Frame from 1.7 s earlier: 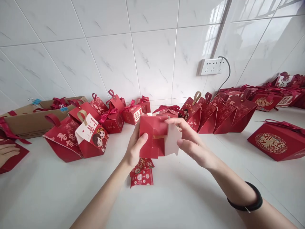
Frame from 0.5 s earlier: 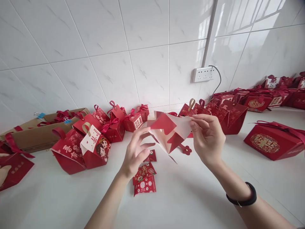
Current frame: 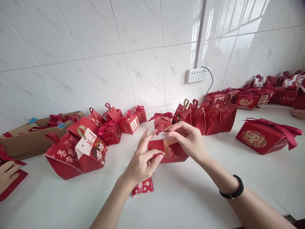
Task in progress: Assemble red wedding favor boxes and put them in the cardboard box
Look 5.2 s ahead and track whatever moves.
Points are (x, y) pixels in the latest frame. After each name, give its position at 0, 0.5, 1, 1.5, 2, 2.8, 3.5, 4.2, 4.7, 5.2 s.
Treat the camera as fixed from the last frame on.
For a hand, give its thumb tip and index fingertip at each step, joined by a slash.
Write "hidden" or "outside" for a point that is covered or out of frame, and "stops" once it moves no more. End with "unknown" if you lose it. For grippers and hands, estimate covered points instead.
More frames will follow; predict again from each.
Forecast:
red favor box with cartoon couple: (167, 148) (159, 138) (159, 143) (157, 144) (152, 150) (153, 144) (153, 144) (153, 143) (149, 143) (131, 144)
left hand: (159, 155)/(164, 156) (147, 144)/(154, 143) (150, 148)/(151, 131) (147, 150)/(150, 134) (148, 143)/(143, 146) (132, 144)/(131, 144) (145, 142)/(147, 139) (145, 141)/(147, 138) (132, 136)/(135, 134) (113, 134)/(118, 132)
right hand: (167, 131)/(171, 133) (171, 128)/(164, 130) (171, 141)/(159, 134) (172, 136)/(175, 137) (163, 152)/(165, 149) (166, 142)/(163, 138) (164, 146)/(161, 140) (163, 147)/(159, 140) (159, 141)/(161, 137) (137, 136)/(141, 132)

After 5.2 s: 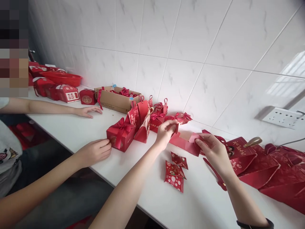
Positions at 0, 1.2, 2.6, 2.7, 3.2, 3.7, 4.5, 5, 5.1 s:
red favor box with cartoon couple: (185, 140) (188, 142) (187, 139) (187, 139) (189, 142) (190, 142) (201, 138) (212, 159) (212, 159)
left hand: (177, 124)/(179, 125) (179, 128)/(183, 130) (182, 130)/(184, 133) (183, 131)/(184, 134) (186, 135)/(189, 137) (193, 151)/(195, 142) (199, 163)/(193, 124) (201, 174)/(215, 147) (201, 174)/(217, 148)
right hand: (196, 138)/(196, 136) (197, 141)/(197, 140) (194, 144)/(187, 136) (192, 144)/(186, 142) (195, 149)/(189, 149) (199, 148)/(193, 145) (209, 146)/(239, 130) (228, 157)/(232, 155) (227, 157)/(236, 157)

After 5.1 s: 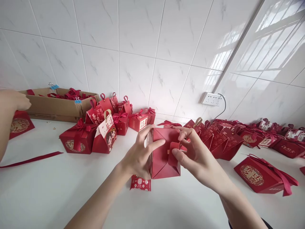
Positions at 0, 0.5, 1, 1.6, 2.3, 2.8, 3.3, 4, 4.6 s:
red favor box with cartoon couple: (165, 153) (165, 153) (166, 156) (162, 138) (106, 188) (100, 204) (104, 198) (106, 204) outside
red handle strap with flower end: hidden hidden hidden hidden (180, 160) (180, 160) (180, 160) (180, 160) (188, 154)
left hand: (162, 169)/(166, 142) (161, 170)/(164, 143) (163, 170)/(164, 143) (158, 171)/(141, 122) (104, 201)/(100, 171) (86, 174)/(93, 175) (91, 183)/(101, 153) (96, 197)/(104, 167) outside/(153, 220)
right hand: (175, 148)/(181, 145) (170, 149)/(173, 145) (160, 150)/(168, 121) (164, 148)/(174, 125) (145, 194)/(142, 160) (143, 176)/(145, 175) (112, 140)/(120, 138) unknown

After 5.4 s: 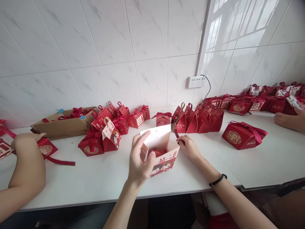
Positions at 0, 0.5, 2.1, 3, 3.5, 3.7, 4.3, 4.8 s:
red favor box with cartoon couple: (160, 153) (166, 177) (190, 206) (160, 142) stops
red candy packets: (158, 153) (165, 168) (171, 190) hidden hidden hidden hidden hidden
red handle strap with flower end: (177, 135) (186, 154) (196, 160) hidden hidden hidden hidden hidden
left hand: (151, 152)/(151, 134) (158, 193)/(154, 162) (170, 227)/(159, 172) (152, 131)/(155, 133) (155, 131)/(155, 129) (157, 135)/(155, 131) (151, 132)/(155, 133) (152, 137)/(156, 135)
right hand: (180, 141)/(177, 142) (189, 212)/(182, 151) (198, 205)/(198, 182) (167, 131)/(168, 132) (168, 132)/(168, 134) (167, 131)/(169, 134) (167, 130)/(169, 135) (169, 128)/(168, 134)

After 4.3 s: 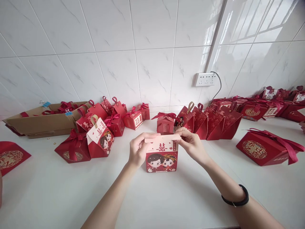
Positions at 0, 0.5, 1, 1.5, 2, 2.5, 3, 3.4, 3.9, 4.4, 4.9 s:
red favor box with cartoon couple: (162, 154) (162, 154) (162, 154) (163, 155) (167, 157) (166, 160) stops
red handle strap with flower end: hidden hidden hidden (180, 133) (162, 158) (155, 168) (162, 172) (162, 167) (160, 168) (159, 159) (160, 158)
left hand: (151, 139)/(157, 139) (152, 146)/(157, 143) (160, 139)/(158, 142) (162, 140)/(160, 144) (166, 141)/(163, 145) (161, 145)/(167, 148) (165, 148)/(170, 147) (164, 147)/(166, 151) (163, 147)/(164, 154) (164, 143)/(162, 143) (166, 142)/(161, 143)
right hand: (173, 137)/(174, 142) (176, 135)/(174, 142) (171, 140)/(171, 139) (184, 130)/(178, 131) (183, 142)/(176, 149) (176, 148)/(171, 154) (173, 153)/(167, 156) (173, 147)/(169, 148) (171, 151)/(166, 156) (175, 147)/(168, 149) (172, 147)/(169, 149)

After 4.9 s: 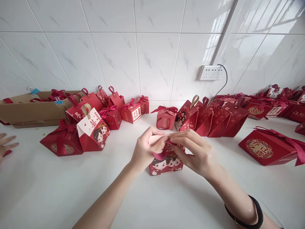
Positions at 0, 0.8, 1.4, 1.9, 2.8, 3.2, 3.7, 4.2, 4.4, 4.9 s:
red favor box with cartoon couple: (166, 157) (166, 157) (166, 157) (167, 159) (169, 160) (171, 163) (171, 156) (163, 133) (164, 132) (162, 150)
red handle strap with flower end: (160, 155) (159, 155) (164, 157) (169, 161) (168, 155) (169, 159) (168, 149) (167, 150) (168, 149) (166, 142)
left hand: (167, 137)/(162, 138) (167, 139)/(160, 139) (167, 137)/(164, 139) (165, 143)/(168, 143) (167, 141)/(166, 141) (175, 146)/(166, 145) (167, 143)/(165, 145) (164, 151)/(169, 152) (162, 144)/(165, 145) (154, 130)/(149, 132)
right hand: (174, 143)/(171, 145) (177, 143)/(185, 156) (175, 145)/(179, 156) (177, 145)/(180, 157) (173, 139)/(174, 140) (173, 143)/(178, 147) (173, 169)/(179, 124) (166, 151)/(171, 146) (165, 151)/(168, 155) (176, 151)/(185, 160)

